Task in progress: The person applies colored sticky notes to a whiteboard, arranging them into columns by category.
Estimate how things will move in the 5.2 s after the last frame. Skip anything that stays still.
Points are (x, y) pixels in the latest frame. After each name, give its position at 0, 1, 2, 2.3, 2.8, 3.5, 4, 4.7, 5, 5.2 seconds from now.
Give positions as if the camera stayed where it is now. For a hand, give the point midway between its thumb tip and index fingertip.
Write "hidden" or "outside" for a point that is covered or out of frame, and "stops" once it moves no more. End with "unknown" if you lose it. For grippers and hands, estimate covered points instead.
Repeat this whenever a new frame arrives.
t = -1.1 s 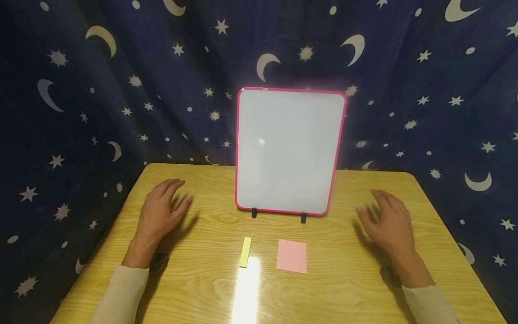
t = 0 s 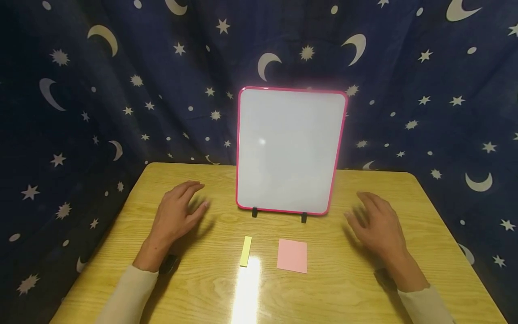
left hand: (206, 196) (220, 203) (235, 214) (240, 218) (250, 224) (262, 231) (272, 240) (281, 251) (284, 253) (285, 255)
right hand: (356, 206) (346, 210) (337, 217) (335, 219) (328, 223) (320, 229) (315, 234) (309, 241) (306, 243) (305, 247)

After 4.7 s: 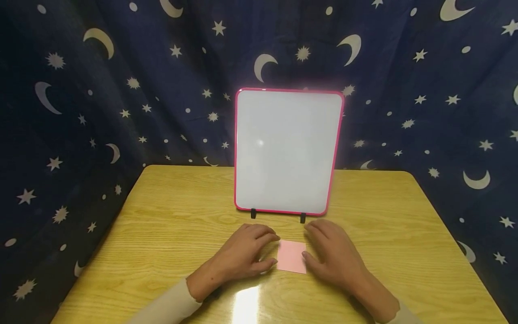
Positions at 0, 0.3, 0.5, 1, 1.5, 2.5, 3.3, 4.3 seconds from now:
pink square sticky note: (291, 257) (291, 257) (291, 257) (291, 257) (291, 257) (290, 253) (289, 250) (290, 245)
left hand: (280, 252) (283, 254) (284, 255) (286, 260) (286, 262) (285, 261) (285, 258) (289, 274)
right hand: (307, 241) (305, 244) (304, 247) (299, 257) (298, 262) (295, 262) (298, 258) (296, 252)

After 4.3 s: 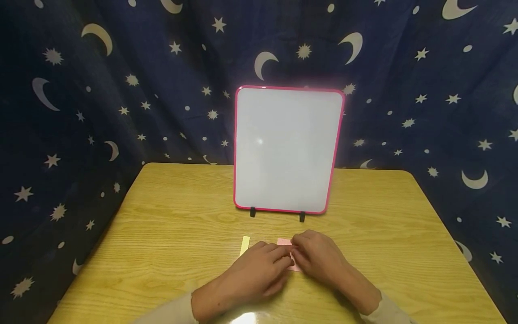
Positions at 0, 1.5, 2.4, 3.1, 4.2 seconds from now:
right hand: (296, 250) (300, 253) (299, 249) (301, 245) (301, 240)

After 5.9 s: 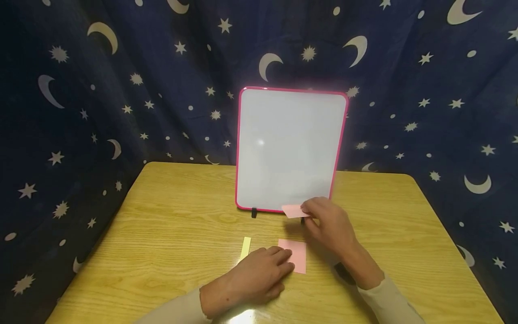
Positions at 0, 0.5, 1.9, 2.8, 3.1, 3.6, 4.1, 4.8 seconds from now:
pink square sticky note: (296, 212) (301, 202) (314, 179) (318, 166) (318, 162) (316, 152) (317, 145) (315, 141)
left hand: (287, 278) (286, 270) (241, 196) (239, 184) stops
right hand: (309, 214) (315, 206) (325, 181) (329, 169) (328, 163) (327, 154) (328, 147) (324, 143)

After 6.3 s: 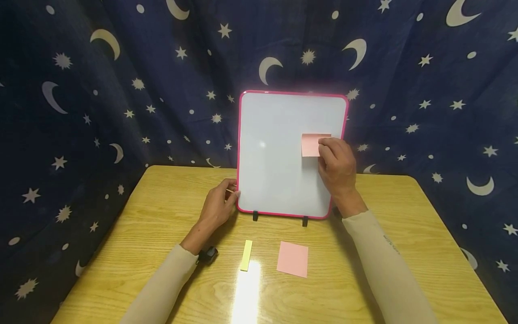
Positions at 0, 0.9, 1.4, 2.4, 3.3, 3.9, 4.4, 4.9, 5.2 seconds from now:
left hand: (239, 188) (239, 187) (240, 188) (239, 188) (237, 178) (241, 171) (254, 167) (280, 165) (290, 162)
right hand: (324, 148) (322, 149) (322, 149) (315, 156) stops

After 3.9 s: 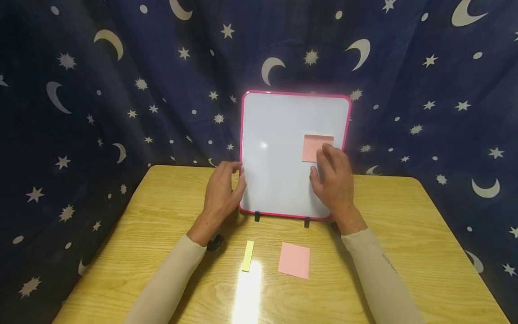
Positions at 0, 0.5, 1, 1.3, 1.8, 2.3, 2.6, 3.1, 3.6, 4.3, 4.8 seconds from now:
left hand: (243, 171) (256, 167) (283, 166) (292, 162) (306, 157) (319, 156) (329, 156) (333, 155) (333, 153) (328, 155) (323, 155)

